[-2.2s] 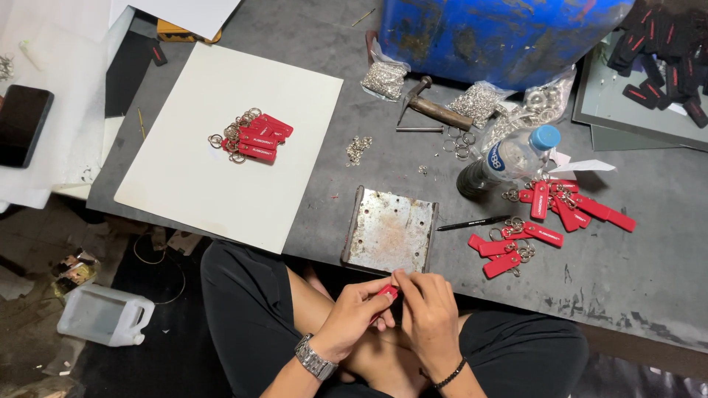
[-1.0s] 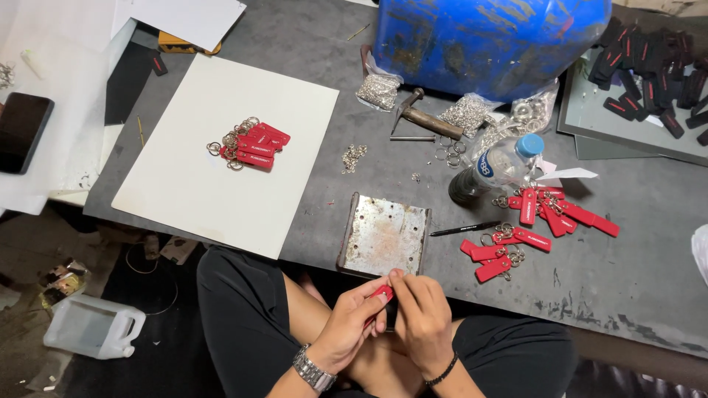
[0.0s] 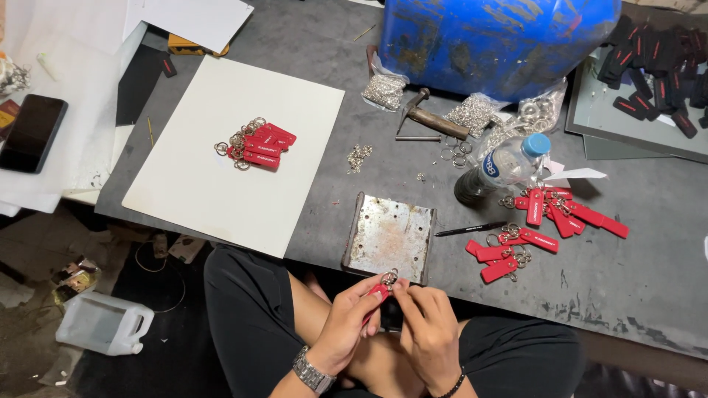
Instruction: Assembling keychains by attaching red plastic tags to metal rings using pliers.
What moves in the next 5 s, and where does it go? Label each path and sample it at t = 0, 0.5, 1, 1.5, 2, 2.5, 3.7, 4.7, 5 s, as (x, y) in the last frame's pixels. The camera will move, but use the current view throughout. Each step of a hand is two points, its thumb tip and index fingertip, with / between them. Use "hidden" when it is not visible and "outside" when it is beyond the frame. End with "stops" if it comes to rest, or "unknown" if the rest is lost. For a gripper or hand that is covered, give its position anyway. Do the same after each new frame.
red tag keychain with metal rings: (377, 294) (384, 297) (383, 304) (377, 306) (391, 303) (383, 300) (385, 298) (380, 308) (383, 310)
small tan cloth: (399, 285) (416, 294) (412, 285) (386, 307) (404, 279) (403, 286) (397, 282) (394, 300) (412, 273)
left hand: (382, 293)/(391, 276) (382, 291)/(390, 287) (379, 290)/(406, 297) (377, 285)/(398, 291) (394, 300)/(404, 303) (384, 311)/(403, 283) (387, 307)/(406, 283) (378, 289)/(403, 291) (382, 292)/(403, 298)
right hand: (407, 304)/(396, 286) (425, 302)/(414, 291) (421, 294)/(410, 284) (406, 309)/(392, 303) (408, 294)/(402, 278) (414, 307)/(402, 284) (408, 297)/(399, 281) (404, 312)/(393, 300) (415, 285)/(409, 273)

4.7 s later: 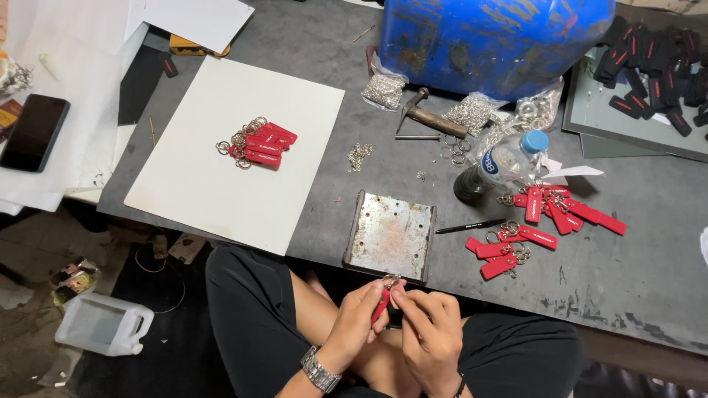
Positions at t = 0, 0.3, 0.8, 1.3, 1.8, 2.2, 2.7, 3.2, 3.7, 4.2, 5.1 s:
red tag keychain with metal rings: (382, 302) (384, 304) (380, 298) (361, 285) (328, 270) (297, 262) (297, 231) (273, 175) (258, 158) stops
small tan cloth: (396, 292) (413, 266) (399, 273) (403, 282) (349, 290) (319, 274) (294, 243) (267, 178) (299, 169) (374, 258) (498, 310)
left hand: (380, 282)/(405, 285) (384, 286)/(404, 292) (380, 281)/(402, 286) (363, 273)/(376, 257) (320, 258)/(319, 253) (270, 234)/(291, 234) (257, 221)/(273, 211) (241, 175)/(244, 165) (224, 163)/(226, 152) (335, 234)/(344, 227) (490, 275)/(492, 268)
right hand: (406, 304)/(395, 292) (417, 278)/(411, 266) (415, 284)/(397, 272) (409, 290)/(400, 278) (357, 291)/(350, 286) (328, 271)/(320, 268) (301, 244)/(290, 244) (278, 178)/(263, 180) (308, 171)/(295, 168) (380, 258)/(374, 251) (504, 316)/(500, 302)

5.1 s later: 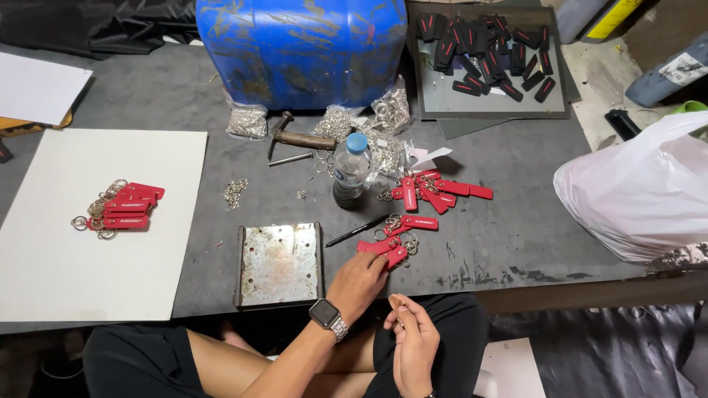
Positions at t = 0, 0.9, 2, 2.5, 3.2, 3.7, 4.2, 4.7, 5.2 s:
red tag keychain with metal rings: (394, 256) (255, 266) (278, 264) stops
clear plastic bottle with blue cap: (351, 171) (351, 171) (351, 171) (347, 170) (340, 179) (296, 216) (304, 205) (335, 156) (339, 172)
small tan cloth: (395, 303) (338, 311) (356, 179) (368, 136) (388, 161) (342, 219) (356, 209) (368, 230) (348, 258)
left hand: (382, 272)/(381, 265) (239, 288)/(248, 266) (278, 273)/(274, 258) (351, 197)/(326, 144) (328, 207)/(336, 149) (277, 237)/(300, 189) (286, 226)/(304, 180) (350, 180)/(331, 135) (310, 203)/(298, 168)
right hand: (400, 307)/(396, 295) (346, 310)/(341, 301) (365, 187)/(356, 175) (377, 145)/(367, 128) (392, 170)/(389, 154) (339, 225)/(342, 211) (357, 215)/(354, 201) (373, 233)/(372, 231) (353, 261)/(348, 252)

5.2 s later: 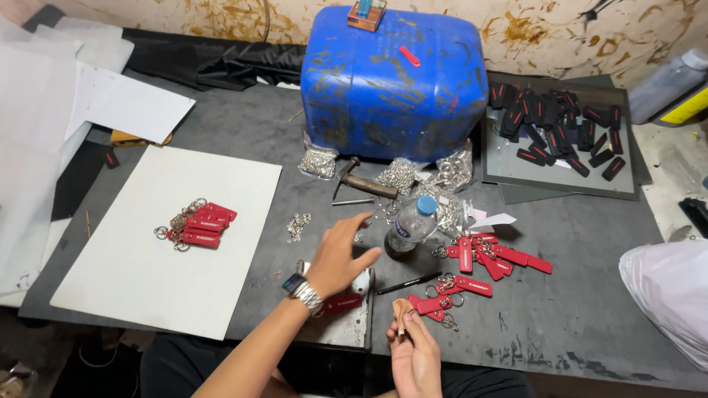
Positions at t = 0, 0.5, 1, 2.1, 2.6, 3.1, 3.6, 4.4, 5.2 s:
red tag keychain with metal rings: (341, 302) (325, 303) (316, 303) stops
small tan cloth: (399, 311) (349, 296) (348, 291) (316, 309) (310, 311) (340, 295) (328, 298) (328, 305) (322, 299)
left hand: (378, 254)/(371, 218) (319, 316)/(317, 302) (316, 315)/(316, 304) (318, 316)/(314, 304) (308, 316)/(311, 306) stops
right hand: (405, 315)/(400, 304) (355, 308)/(347, 294) (345, 303)/(342, 290) (325, 317)/(319, 302) (318, 320)/(313, 305) (344, 308)/(340, 294) (332, 307)/(329, 295) (331, 310)/(331, 300) (322, 308)/(318, 297)

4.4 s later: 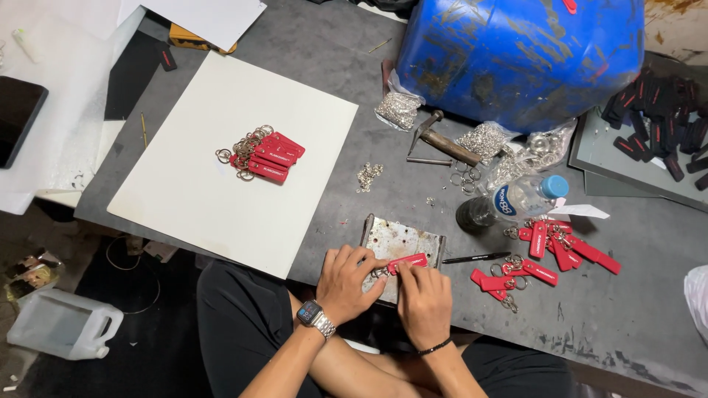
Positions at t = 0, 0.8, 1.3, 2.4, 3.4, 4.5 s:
small tan cloth: (403, 266) (402, 261) (399, 264) (402, 262) (419, 270) (434, 301)
right hand: (405, 272)/(406, 262) (401, 270)/(397, 258) (401, 273)/(397, 261) (402, 270)/(398, 262) (418, 281)/(417, 267) (437, 310)/(430, 297)

